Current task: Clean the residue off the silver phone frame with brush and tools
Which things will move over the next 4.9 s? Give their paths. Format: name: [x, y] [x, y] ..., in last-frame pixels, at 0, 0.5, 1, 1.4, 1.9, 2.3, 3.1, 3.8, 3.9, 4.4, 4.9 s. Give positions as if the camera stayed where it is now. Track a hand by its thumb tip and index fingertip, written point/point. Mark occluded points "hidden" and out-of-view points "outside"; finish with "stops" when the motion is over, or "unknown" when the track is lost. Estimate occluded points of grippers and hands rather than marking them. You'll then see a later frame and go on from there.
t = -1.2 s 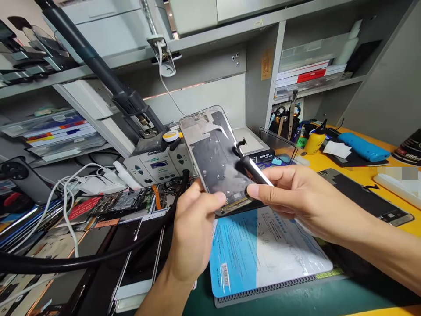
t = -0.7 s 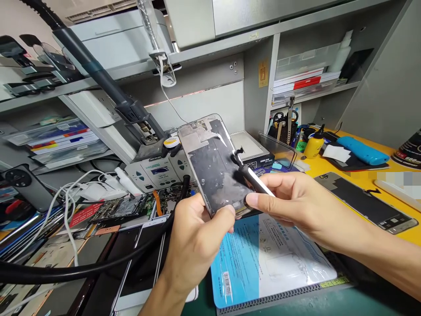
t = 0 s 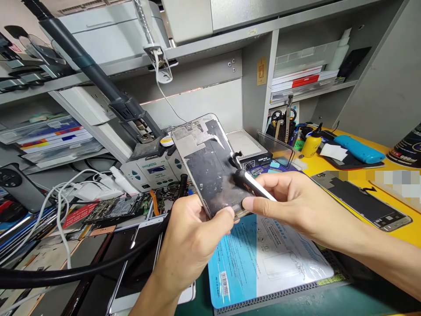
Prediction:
silver phone frame: [210, 168] [214, 170] [215, 169] [212, 173] [211, 175] [215, 177] [218, 176] stops
black and silver brush: [253, 185] [255, 187] [256, 188] [253, 188] [251, 190] [251, 191] stops
left hand: [230, 207]/[229, 223] [236, 212]/[228, 238] [235, 211]/[223, 236] [232, 214]/[231, 233] [233, 213]/[234, 232] [236, 216]/[236, 238] [234, 215]/[220, 239] [235, 215]/[226, 237] [236, 215]/[226, 236] [236, 217]/[233, 236] [234, 216]/[225, 239]
right hand: [241, 201]/[248, 211] [243, 210]/[267, 216] [242, 215]/[261, 223] [242, 206]/[252, 220] [239, 207]/[250, 218] [243, 217]/[245, 223] [241, 211]/[248, 225] [248, 213]/[263, 225] [248, 212]/[262, 225] [247, 218]/[244, 224] [246, 219]/[252, 227]

